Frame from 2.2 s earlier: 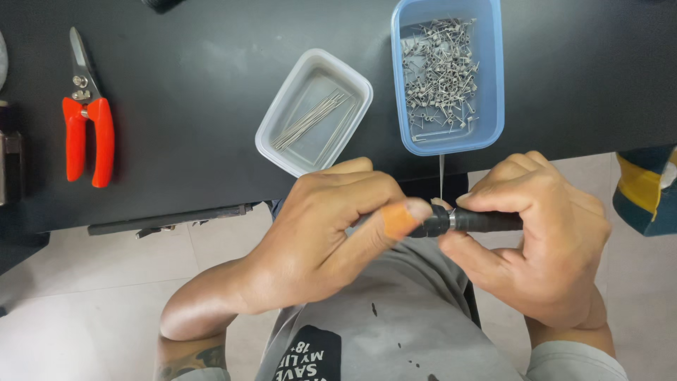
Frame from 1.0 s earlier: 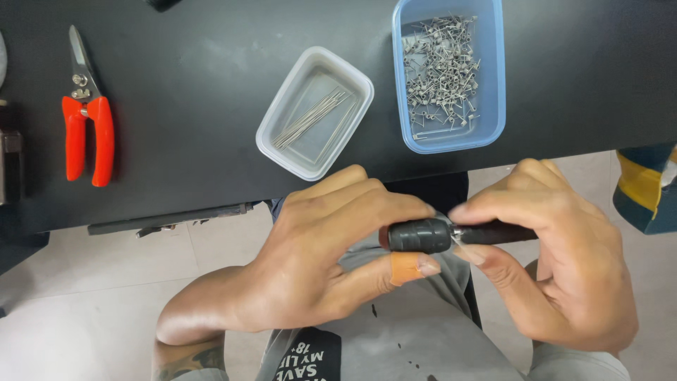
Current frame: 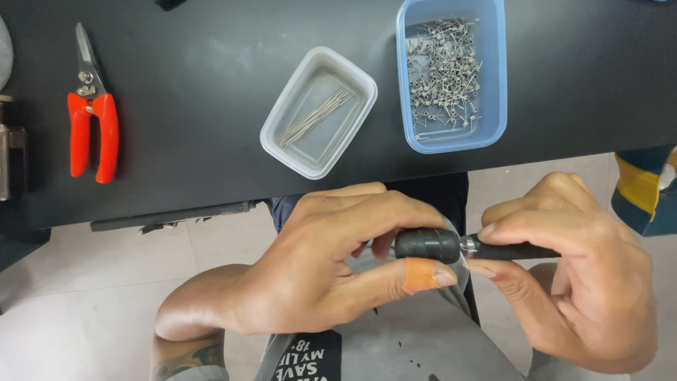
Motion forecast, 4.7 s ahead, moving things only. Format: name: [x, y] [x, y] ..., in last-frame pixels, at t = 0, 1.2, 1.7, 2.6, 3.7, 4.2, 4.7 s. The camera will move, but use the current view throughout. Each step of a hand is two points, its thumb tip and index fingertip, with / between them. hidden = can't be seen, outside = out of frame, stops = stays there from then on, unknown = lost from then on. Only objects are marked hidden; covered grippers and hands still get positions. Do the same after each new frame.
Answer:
black-handled mandrel tool with metal rod: [501, 250] [486, 155] [461, 156] [477, 219] [496, 237] [494, 246] [499, 250]
black cylindrical winding sleeve: [426, 244] [323, 173] [326, 185] [431, 222] [457, 235] [455, 251] [443, 251]
thin metal wire: hidden [376, 127] [385, 164] hidden [460, 267] [459, 266] hidden
left hand: [443, 280]/[446, 249] [343, 124]/[342, 139] [364, 157]/[364, 166] [404, 238]/[467, 176] [436, 259]/[449, 222] [435, 258]/[456, 228] [442, 270]/[448, 220]
right hand: [485, 265]/[478, 244] [461, 154]/[469, 139] [433, 155]/[464, 129] [430, 218]/[466, 200] [490, 250]/[467, 188] [491, 255]/[452, 211] [498, 264]/[471, 201]

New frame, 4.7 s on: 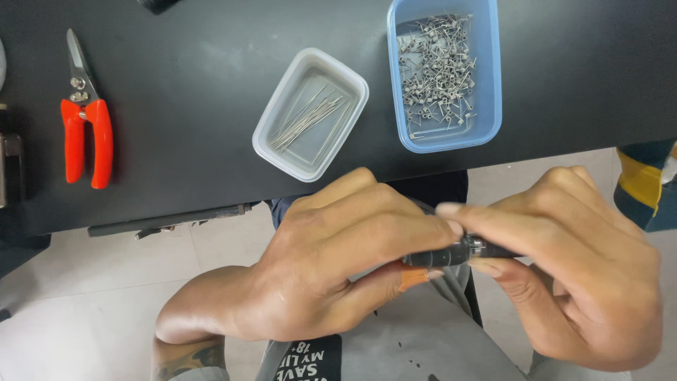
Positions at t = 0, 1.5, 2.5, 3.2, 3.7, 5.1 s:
black-handled mandrel tool with metal rod: [493, 251] [514, 151] [464, 209] [469, 219] [492, 217] [497, 240]
black cylindrical winding sleeve: [435, 254] hidden [351, 222] [415, 216] [421, 222] [426, 261]
thin metal wire: hidden hidden [423, 209] [455, 225] [478, 237] [441, 218]
left hand: [434, 273]/[440, 222] [309, 109]/[296, 141] [418, 220]/[410, 216] [402, 242]/[430, 179] [422, 246]/[429, 194] [415, 250]/[412, 266]
right hand: [492, 265]/[465, 201] [479, 147]/[498, 131] [447, 218]/[445, 188] [431, 205]/[449, 198] [459, 214]/[488, 174] [494, 254]/[444, 253]

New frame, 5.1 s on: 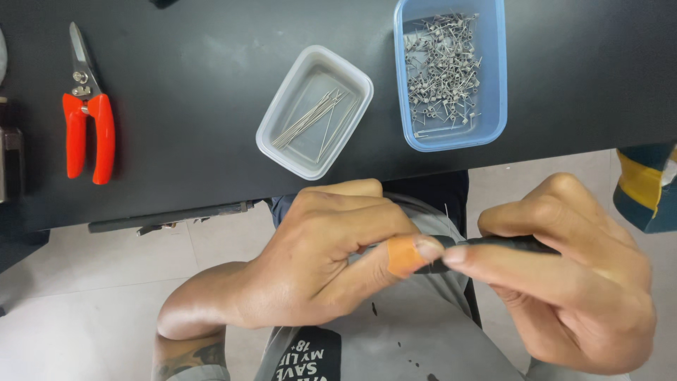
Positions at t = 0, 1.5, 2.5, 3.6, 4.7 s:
black-handled mandrel tool with metal rod: [502, 242] [529, 156] [474, 192] [494, 214] [502, 230]
black cylindrical winding sleeve: [432, 262] hidden [368, 210] [429, 210] [452, 238]
thin metal wire: hidden hidden [413, 219] [448, 185] [467, 275]
left hand: [422, 252]/[417, 268] [323, 122]/[296, 129] [404, 217]/[404, 227] [422, 250]/[494, 177] [444, 263]/[439, 221]
right hand: [499, 256]/[449, 255] [495, 149]/[517, 135] [447, 201]/[462, 171] [459, 203]/[489, 195] [489, 244]/[473, 185]

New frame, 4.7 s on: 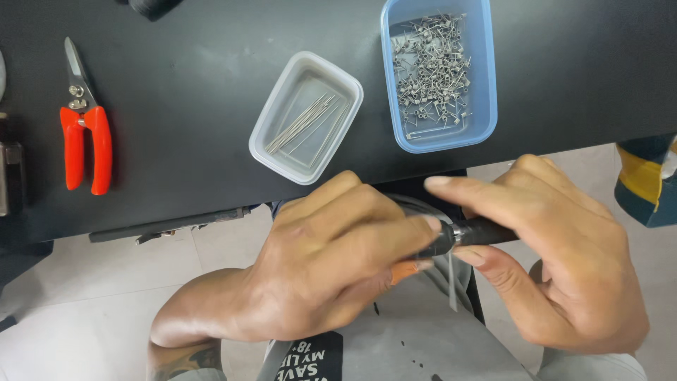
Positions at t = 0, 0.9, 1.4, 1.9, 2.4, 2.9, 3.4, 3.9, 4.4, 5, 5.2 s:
black-handled mandrel tool with metal rod: [487, 232] [493, 247] [496, 253] [501, 210] [501, 159] [453, 193] [460, 211] [496, 224] [499, 224] [491, 234] [499, 240]
black cylindrical winding sleeve: [435, 242] [420, 246] [420, 250] [388, 210] [366, 209] [345, 208] [397, 214] [427, 233] [421, 231] [422, 244] [415, 246]
thin metal wire: [452, 278] [458, 257] [457, 263] [440, 203] hidden hidden hidden hidden hidden hidden hidden
thin metal wire: hidden hidden hidden hidden hidden [409, 200] [418, 197] [427, 194] [437, 190] [454, 268] [447, 212]
left hand: [427, 268]/[421, 226] [425, 279]/[423, 235] [429, 289]/[437, 241] [399, 240]/[406, 213] [298, 120]/[284, 148] [398, 204]/[388, 205] [389, 225]/[411, 173] [420, 258]/[417, 215] [414, 250]/[386, 265] [425, 273]/[424, 217] [429, 275]/[442, 210]
right hand: [474, 247]/[459, 187] [477, 261]/[470, 232] [480, 262]/[479, 234] [470, 242]/[476, 197] [470, 159]/[484, 142] [427, 202]/[442, 169] [411, 212]/[445, 188] [464, 227]/[485, 185] [480, 242]/[434, 237] [477, 251]/[464, 199] [483, 241]/[448, 224]

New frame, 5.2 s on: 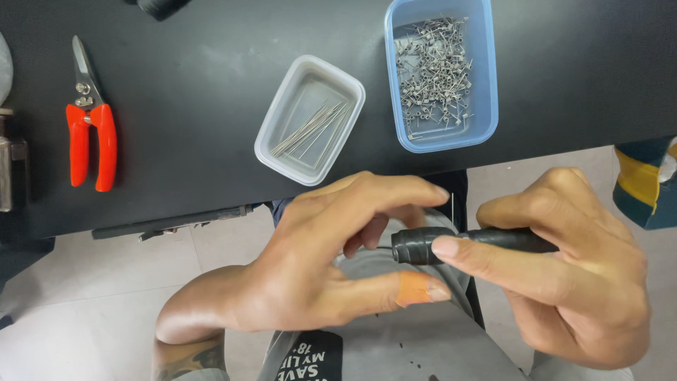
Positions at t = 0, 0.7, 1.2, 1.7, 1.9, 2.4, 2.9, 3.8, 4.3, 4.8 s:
black-handled mandrel tool with metal rod: [504, 239] [500, 241] [503, 207] [507, 150] [477, 157] [467, 206] [482, 215] [503, 219] [509, 232] [508, 236]
black cylindrical winding sleeve: [421, 246] [423, 234] [400, 204] [348, 190] [328, 184] [369, 215] [429, 213] [416, 238] [424, 238] [426, 233]
thin metal wire: [453, 212] [460, 239] [443, 209] hidden hidden hidden hidden hidden hidden hidden
thin metal wire: hidden hidden hidden hidden [388, 167] [426, 213] [440, 176] [451, 195] [457, 206] [458, 217]
left hand: [435, 273]/[449, 208] [434, 264]/[439, 243] [406, 228]/[417, 201] [307, 115]/[293, 145] [370, 159]/[368, 164] [416, 217]/[412, 211] [414, 205]/[373, 233] [436, 260]/[449, 206] [446, 275]/[451, 193] [444, 277]/[448, 185]
right hand: [488, 240]/[454, 223] [485, 255]/[479, 231] [472, 238]/[483, 198] [473, 146]/[487, 134] [456, 156]/[470, 135] [443, 217]/[450, 187] [445, 203]/[471, 202] [472, 241]/[440, 206] [490, 237]/[453, 218] [502, 234]/[453, 235]

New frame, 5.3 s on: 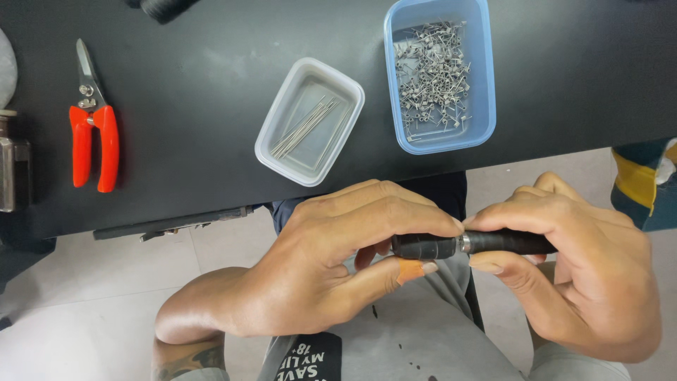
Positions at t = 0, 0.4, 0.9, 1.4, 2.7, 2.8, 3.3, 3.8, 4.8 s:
black-handled mandrel tool with metal rod: [501, 242] [549, 143] [482, 157] [473, 212] [499, 232] [479, 240] [496, 234] [515, 228] [507, 241]
black cylindrical winding sleeve: [425, 246] [315, 147] [324, 174] [371, 225] [437, 234] [432, 240] stops
thin metal wire: hidden hidden [379, 148] [432, 218] [468, 286] hidden hidden hidden hidden
left hand: [432, 265]/[453, 233] [340, 168]/[336, 137] [354, 141]/[349, 151] [419, 221]/[410, 220] [414, 235]/[458, 240] [365, 214]/[449, 266] [434, 251]/[455, 219] [421, 235]/[473, 231] [440, 259]/[461, 227]
right hand: [483, 260]/[481, 219] [512, 142]/[532, 127] [454, 156]/[469, 139] [455, 223]/[452, 194] [479, 246]/[465, 162] [474, 255]/[434, 211] [483, 250]/[449, 215] [493, 249]/[467, 219] [487, 257]/[486, 217]

